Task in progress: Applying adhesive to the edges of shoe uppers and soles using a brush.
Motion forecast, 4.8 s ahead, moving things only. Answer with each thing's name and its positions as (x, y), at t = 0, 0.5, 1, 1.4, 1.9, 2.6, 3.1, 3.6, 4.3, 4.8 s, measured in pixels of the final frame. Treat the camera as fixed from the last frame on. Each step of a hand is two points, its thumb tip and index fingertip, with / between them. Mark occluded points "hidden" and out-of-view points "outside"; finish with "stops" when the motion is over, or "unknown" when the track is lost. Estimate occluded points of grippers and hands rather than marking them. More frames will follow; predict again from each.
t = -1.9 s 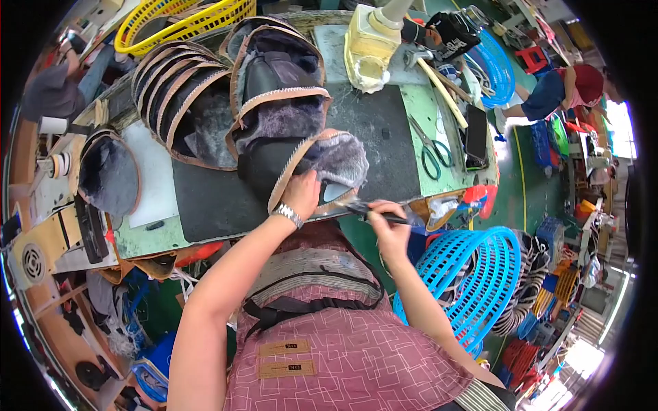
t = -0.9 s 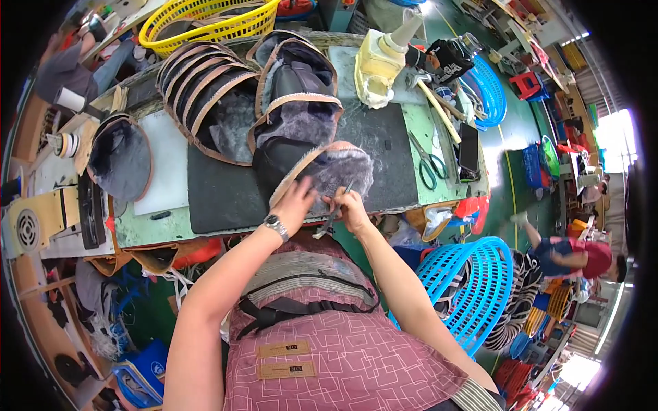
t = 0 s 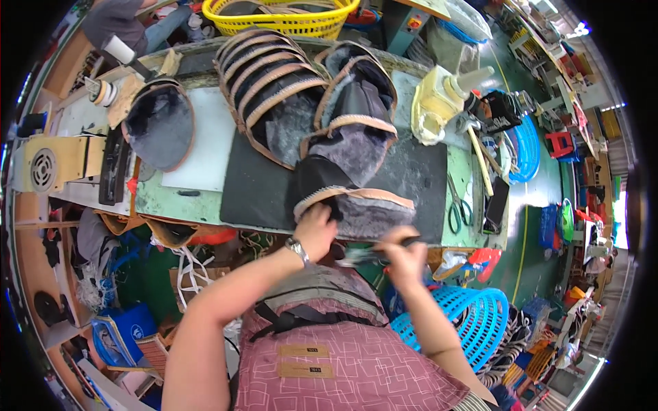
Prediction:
black-handled glue brush: (375, 250) (399, 228) (419, 209) (432, 195) (438, 124) (370, 210) (438, 233) (395, 223) (391, 240) (396, 239)
black fur-lined shoe upper: (350, 203) (306, 208) (156, 165) stops
black fur-lined shoe upper: (352, 142) (361, 147) (320, 197) (324, 199) (328, 207) (329, 203) (325, 198) (362, 192) stops
left hand: (335, 232)/(331, 226) (240, 168)/(250, 144) (355, 233)/(353, 216) (366, 220)/(368, 203) (367, 214)/(377, 208) (365, 206)/(375, 207) (374, 194)/(384, 183) (358, 226)/(365, 212) (364, 190)/(358, 184) (356, 226)/(364, 219)
right hand: (385, 245)/(388, 246) (397, 127)/(399, 116) (350, 177)/(355, 168) (425, 184)/(429, 175) (438, 123)/(441, 124) (364, 216)/(375, 211) (450, 229)/(449, 230) (400, 209)/(397, 213) (388, 237)/(397, 235) (416, 218)/(412, 225)

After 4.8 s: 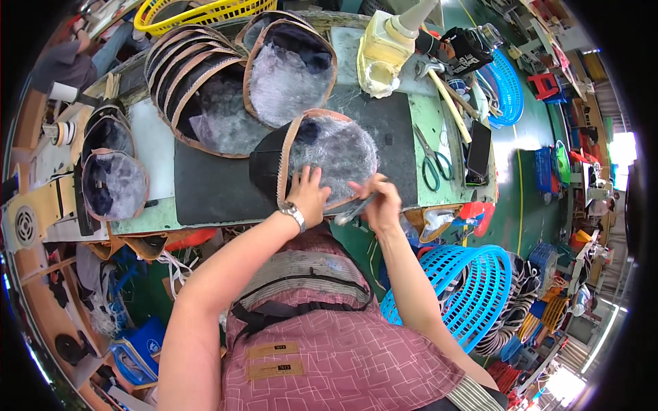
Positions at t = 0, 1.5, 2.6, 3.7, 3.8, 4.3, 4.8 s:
black-handled glue brush: (357, 209) (382, 205) hidden hidden (316, 189) (336, 157) (407, 80)
black fur-lined shoe upper: (315, 161) (308, 180) (113, 192) (105, 175) stops
black fur-lined shoe upper: (290, 74) (290, 74) (307, 75) (266, 174) (267, 177) (290, 168) (275, 172)
left hand: (314, 200)/(322, 191) (308, 228)/(310, 211) (95, 198)/(90, 186) (310, 198)/(293, 177) (316, 196)/(303, 169) (318, 172)/(322, 164) (309, 194)/(317, 174)
right hand: (376, 182)/(373, 190) (387, 191)/(394, 194) (324, 40)/(334, 25) (303, 167)/(299, 150) (320, 195)/(310, 175) (349, 166)/(344, 159) (405, 79)/(406, 83)

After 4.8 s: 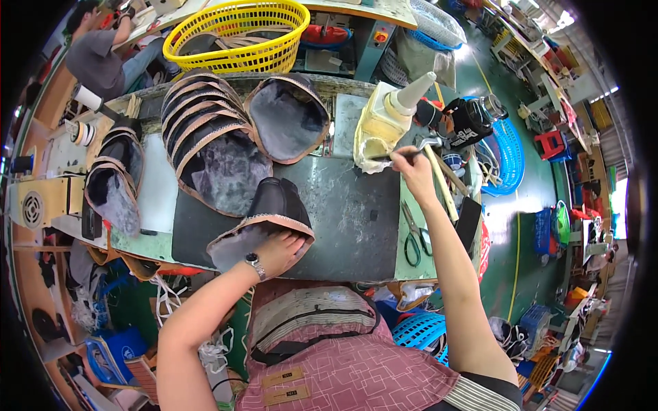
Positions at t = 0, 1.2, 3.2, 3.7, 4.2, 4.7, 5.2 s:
black-handled glue brush: (396, 156) (380, 234) (317, 276) (312, 278) (287, 287) (405, 179) (350, 158)
black fur-lined shoe upper: (265, 228) (266, 229) (293, 224) (282, 251) (288, 245) (284, 250) (283, 250)
left hand: (292, 255)/(301, 238) (307, 266)/(313, 259) (304, 248)/(305, 244) (280, 265)/(280, 257) (280, 257)/(277, 259) (275, 278)/(270, 263) (278, 280)/(280, 257)
right hand: (395, 155)/(396, 158) (380, 229)/(386, 232) (309, 271)/(318, 271) (318, 263)/(322, 265) (285, 282)/(293, 279) (404, 169)/(403, 176) (339, 212)/(343, 199)

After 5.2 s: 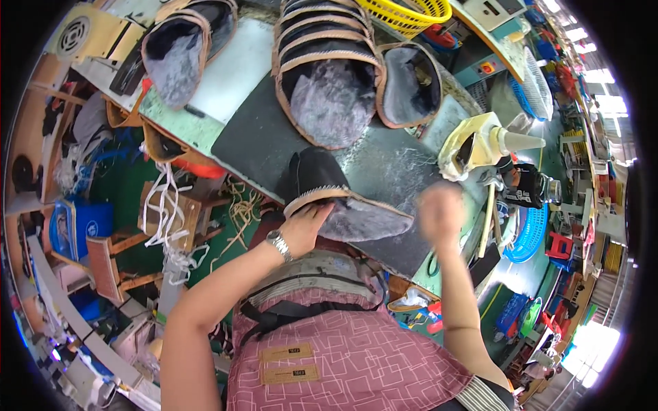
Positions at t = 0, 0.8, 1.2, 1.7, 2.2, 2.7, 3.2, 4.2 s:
black fur-lined shoe upper: (337, 200) (333, 198) (339, 179) (291, 149) (314, 108) (316, 104) (296, 95) (245, 140)
left hand: (314, 227)/(329, 205) (313, 223)/(312, 218) (324, 215)/(328, 199) (299, 172)/(283, 129) (254, 113)/(261, 131) (307, 136)/(286, 103) (226, 134)/(235, 138) (135, 130)/(145, 96)
right hand: (423, 197)/(433, 188) (336, 241)/(333, 226) (374, 176)/(368, 154) (330, 163)/(332, 142) (285, 192)/(318, 156) (353, 135)/(356, 108) (336, 117)/(336, 103) (296, 83)/(283, 84)

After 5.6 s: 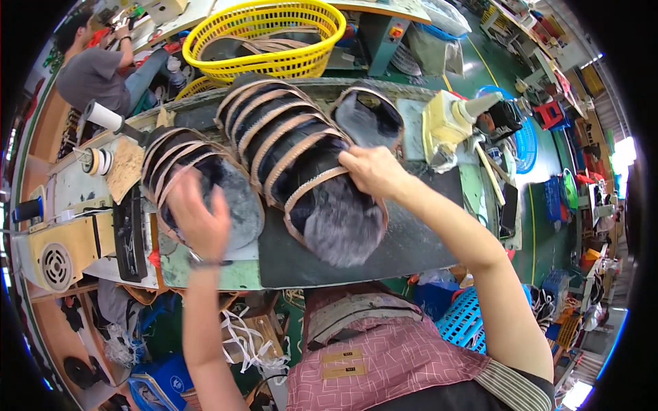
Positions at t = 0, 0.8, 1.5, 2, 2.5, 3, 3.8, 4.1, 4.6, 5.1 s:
black-handled glue brush: (444, 156) (444, 156) (444, 156) (452, 172) (418, 235) (417, 221) (460, 181) (458, 144) (455, 139) (455, 139)
black fur-lined shoe upper: (335, 211) (349, 240) (346, 241) (359, 238) (363, 239) (358, 234) (368, 237) (364, 252) (366, 234) (363, 234)
left hand: (221, 193)/(207, 173) (365, 271)/(369, 254) (370, 252)/(369, 242) (372, 220)/(363, 218) (379, 225)/(372, 218) (372, 200)/(362, 200) (401, 251)/(403, 227) (339, 215)/(344, 197) (369, 257)/(362, 238) (349, 251)/(345, 242)
right hand: (353, 171)/(350, 164) (376, 238)/(367, 233) (423, 209)/(423, 194) (458, 164)/(455, 169) (408, 239)/(412, 233) (411, 225)/(417, 217) (455, 179)/(458, 179) (459, 144)/(463, 143) (377, 235)/(379, 228) (373, 225)/(375, 223)

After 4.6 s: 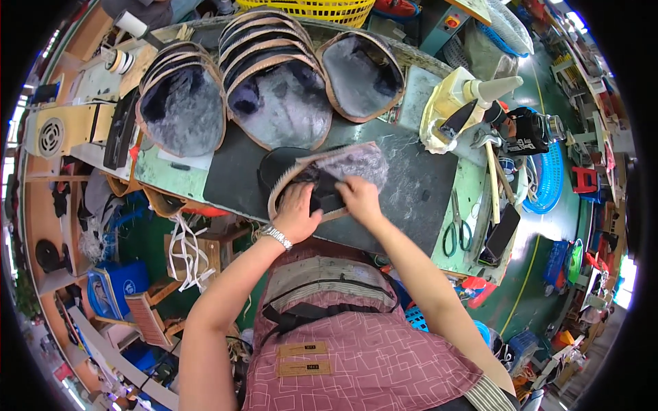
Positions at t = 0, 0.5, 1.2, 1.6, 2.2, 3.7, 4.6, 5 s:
black-handled glue brush: (458, 120) (458, 120) (458, 120) (458, 120) (460, 117) (334, 221) hidden hidden
black fur-lined shoe upper: (321, 182) (318, 182) (316, 190) (316, 192) (314, 190) (322, 190) (299, 195) (181, 106)
black fur-lined shoe upper: (280, 101) (280, 101) (280, 101) (280, 101) (280, 101) (280, 101) (271, 102) (275, 121)
left hand: (316, 209)/(315, 185) (298, 194)/(297, 183) (304, 216)/(301, 202) (311, 214)/(308, 203) (305, 221)/(302, 210) (310, 200)/(306, 193) (247, 174)/(248, 156) (148, 85)/(144, 65)
right hand: (335, 190)/(341, 184) (333, 177)/(339, 178) (324, 218)/(320, 200) (323, 241)/(317, 213) (462, 117)/(466, 119) (336, 213)/(337, 215) (302, 70)/(295, 52) (288, 77)/(288, 71)

